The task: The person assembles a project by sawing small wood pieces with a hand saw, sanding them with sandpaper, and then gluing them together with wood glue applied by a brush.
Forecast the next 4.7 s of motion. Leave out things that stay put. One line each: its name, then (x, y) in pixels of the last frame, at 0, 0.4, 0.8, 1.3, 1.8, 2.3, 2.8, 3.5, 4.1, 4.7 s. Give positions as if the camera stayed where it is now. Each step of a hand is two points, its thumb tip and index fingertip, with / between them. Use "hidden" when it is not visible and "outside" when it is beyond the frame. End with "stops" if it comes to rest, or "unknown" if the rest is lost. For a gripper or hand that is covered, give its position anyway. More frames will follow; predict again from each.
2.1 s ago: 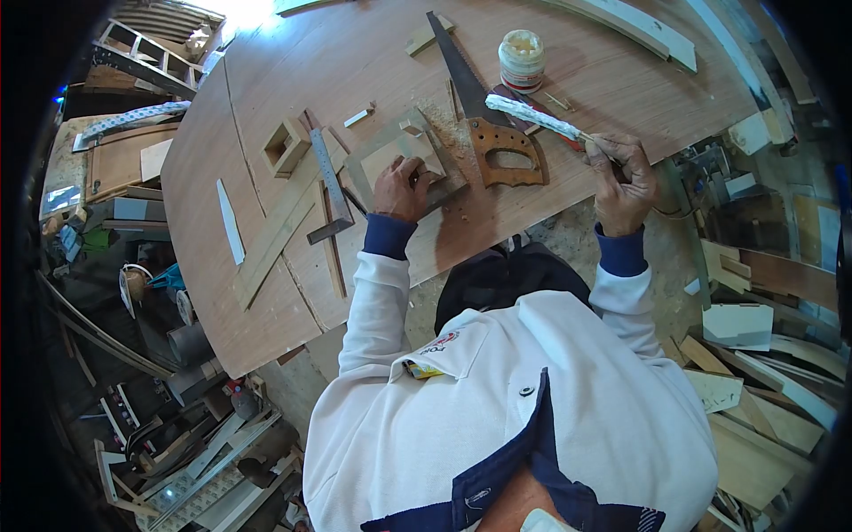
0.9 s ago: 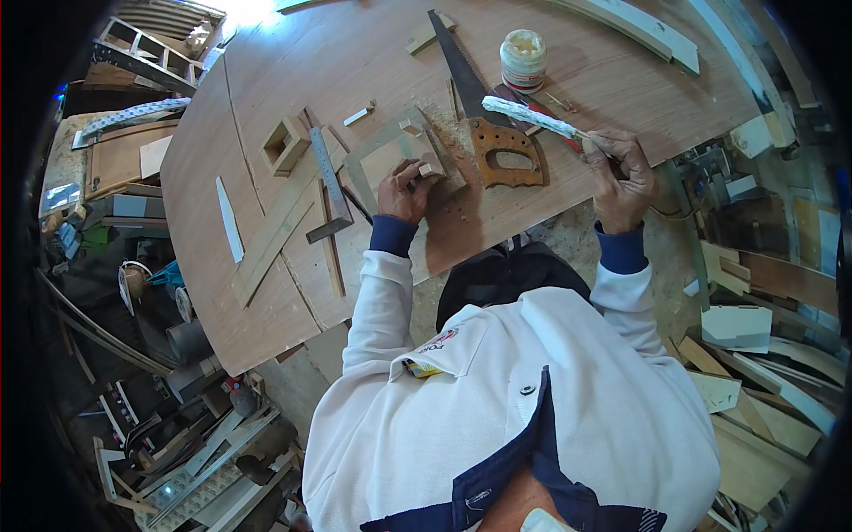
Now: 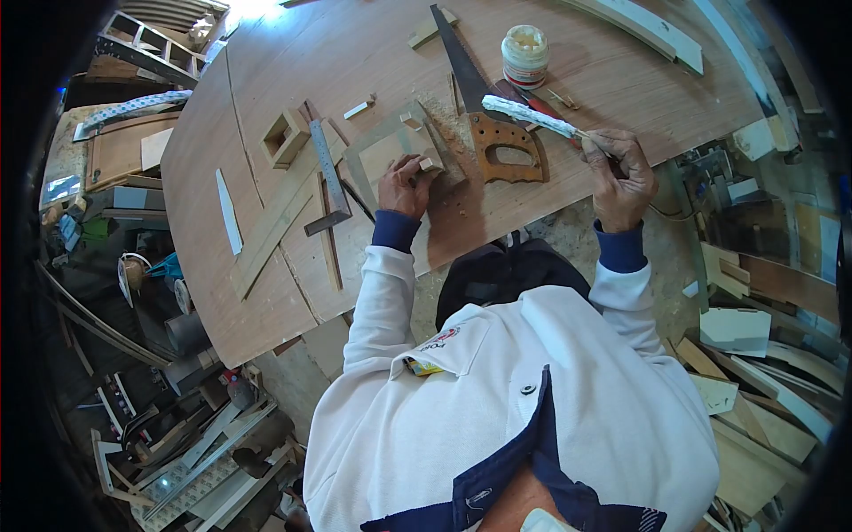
glue-coated applicator stick: (539, 118) (539, 119) (539, 119) (536, 119) (537, 120) (538, 123) (518, 124) (486, 124) (477, 127) (483, 134)
square wooden base panel: (397, 153) (397, 153) (397, 153) (397, 153) (397, 153) (403, 157) (391, 175) (403, 179) (394, 173) (394, 173)
small wooden leg block: (429, 165) (429, 165) (429, 166) (430, 166) (428, 166) (431, 165) (425, 138) (400, 129) (391, 133) (391, 133)
left hand: (435, 174)/(425, 160) (434, 171)/(428, 161) (434, 171)/(429, 160) (434, 172)/(428, 162) (429, 179)/(419, 151) (414, 180)/(372, 135) (421, 201)/(372, 174) (441, 219)/(396, 189) (336, 141)/(332, 138) (356, 122)/(354, 106)

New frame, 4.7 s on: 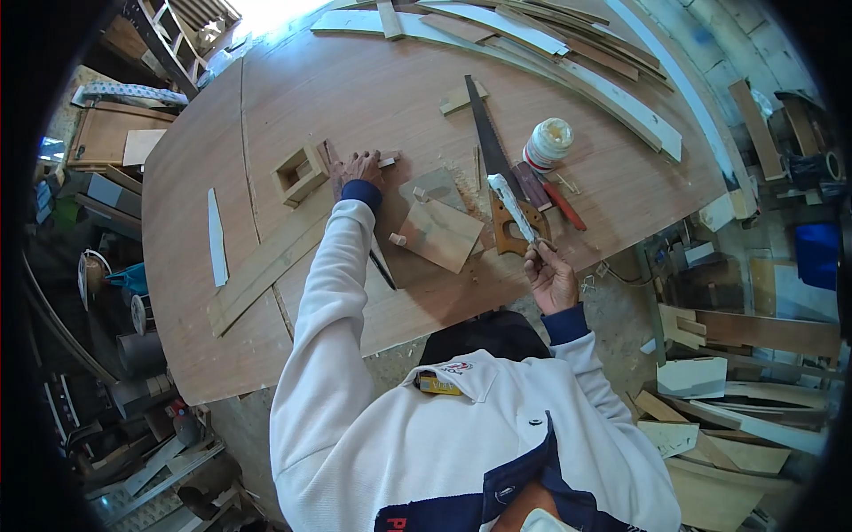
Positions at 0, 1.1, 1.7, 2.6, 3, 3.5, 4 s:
glue-coated applicator stick: (514, 211) (540, 176) (554, 200) (564, 200) (562, 206) stops
small wooden leg block with white face: (386, 162) (480, 167) (501, 191) (506, 192) (507, 190) (504, 192) (500, 193)
left hand: (377, 175)/(376, 158) (481, 181)/(478, 162) (499, 207)/(494, 188) (504, 208)/(500, 195) (503, 207)/(501, 193) (499, 209)/(496, 194) (497, 208)/(493, 194)
right hand: (546, 246)/(543, 241) (588, 213)/(591, 207) (596, 234)/(602, 229) (601, 237)/(609, 236) (598, 242)/(605, 243) (590, 247)/(597, 248) (591, 245)/(598, 246)

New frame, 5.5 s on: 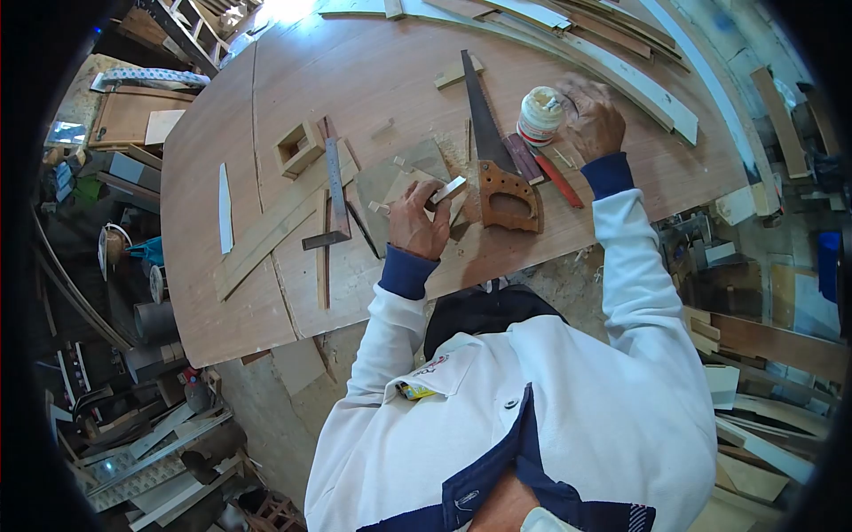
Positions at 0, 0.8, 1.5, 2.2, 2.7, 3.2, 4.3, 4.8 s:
small wooden leg block: (403, 166) (403, 166) (404, 163) (419, 157) stops
small wooden leg block with white face: (450, 189) (442, 207) (466, 184) (457, 197) (448, 205) stops
left hand: (446, 201)/(442, 187) (451, 209)/(424, 183) (438, 245)/(418, 220) (426, 236)/(419, 213) (425, 233)/(418, 212) (424, 233)/(415, 206) (442, 216)/(444, 202) (444, 218)/(445, 204)
right hand: (563, 98)/(564, 86) (460, 217)/(456, 203) (472, 189)/(473, 170) (465, 201)/(462, 183) (456, 211)/(451, 196) (454, 215)/(447, 200) (473, 211)/(461, 193) (473, 210)/(461, 196)

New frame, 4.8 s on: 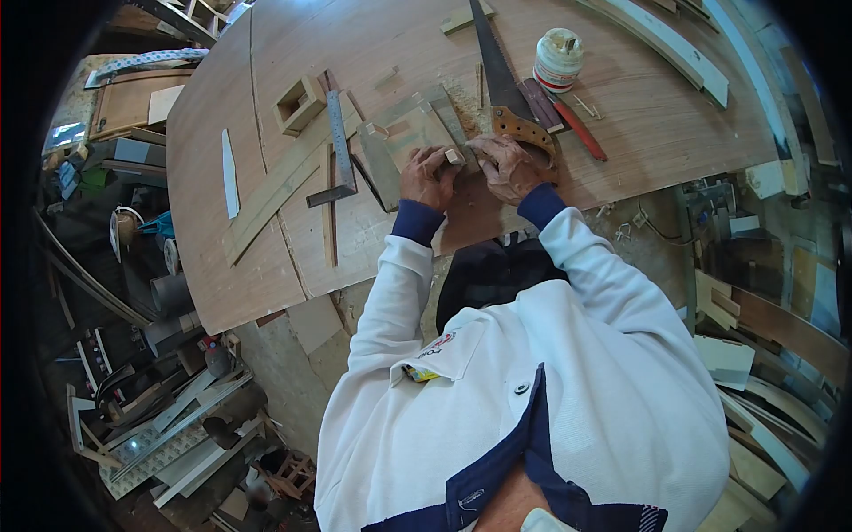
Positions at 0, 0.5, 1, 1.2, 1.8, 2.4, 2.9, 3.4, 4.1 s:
small wooden leg block: (422, 101) (422, 101) (422, 101) (422, 101) (422, 101) (424, 103) (415, 102) (383, 112) (369, 137)
small wooden leg block with white face: (453, 156) (453, 157) (453, 157) (453, 157) (453, 157) (456, 156) (455, 150) (445, 128) (421, 98)
left hand: (454, 168)/(454, 153) (455, 166)/(451, 156) (455, 169)/(451, 150) (445, 175)/(435, 142) (331, 133)/(329, 128) (378, 88)/(382, 106) (379, 93)/(380, 110) (364, 112)/(368, 127) (370, 152)/(374, 152)
right hand: (485, 159)/(471, 144) (486, 165)/(464, 156) (500, 163)/(480, 138) (503, 166)/(495, 128) (468, 228)/(453, 219) (435, 217)/(422, 197) (432, 212)/(426, 188) (446, 191)/(447, 155) (459, 138)/(469, 99)

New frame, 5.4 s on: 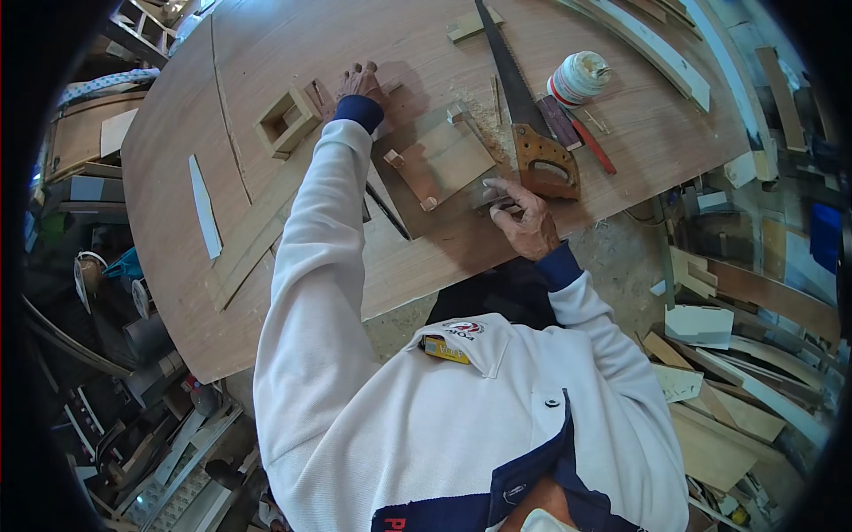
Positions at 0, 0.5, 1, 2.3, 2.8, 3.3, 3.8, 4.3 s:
small wooden leg block with white face: (386, 88) (369, 83) (337, 183) (512, 211) (432, 246) (446, 249) (456, 250) (456, 247)
left hand: (385, 88)/(374, 67) (375, 86)/(369, 83) (345, 196)/(340, 184) (495, 215)/(495, 210) (415, 247)/(414, 239) (437, 241)/(416, 211) (448, 243)/(423, 208) (446, 239)/(420, 207)
right hand: (498, 210)/(488, 183) (496, 213)/(486, 183) (479, 203)/(467, 175) (541, 251)/(532, 205) (517, 226)/(502, 206) (447, 208)/(434, 185) (445, 206)/(432, 188) (461, 198)/(450, 177)

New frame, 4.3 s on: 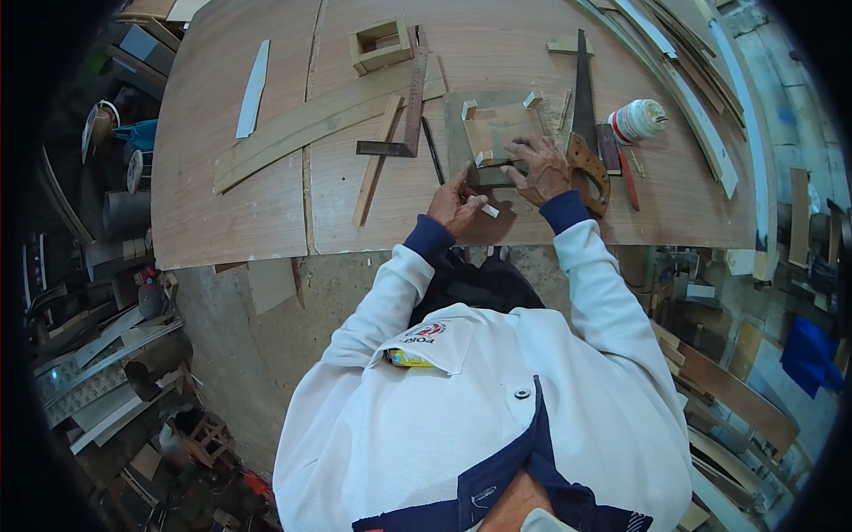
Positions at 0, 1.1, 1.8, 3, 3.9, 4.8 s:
glue-coated applicator stick: (660, 120) (660, 120) (660, 120) (670, 115) (698, 142) (709, 141)
small wooden leg block with white face: (489, 210) (490, 206) (478, 202) (611, 153) (645, 124) (645, 124)
left hand: (483, 200)/(469, 164) (483, 198)/(473, 166) (469, 189)/(465, 168) (608, 161)/(611, 153) (643, 130)/(644, 120) (638, 127)/(642, 119)
right hand: (511, 170)/(509, 147) (512, 157)/(511, 127) (553, 180)/(569, 151) (672, 113)/(673, 112) (733, 158)/(726, 157) (721, 159)/(729, 150)

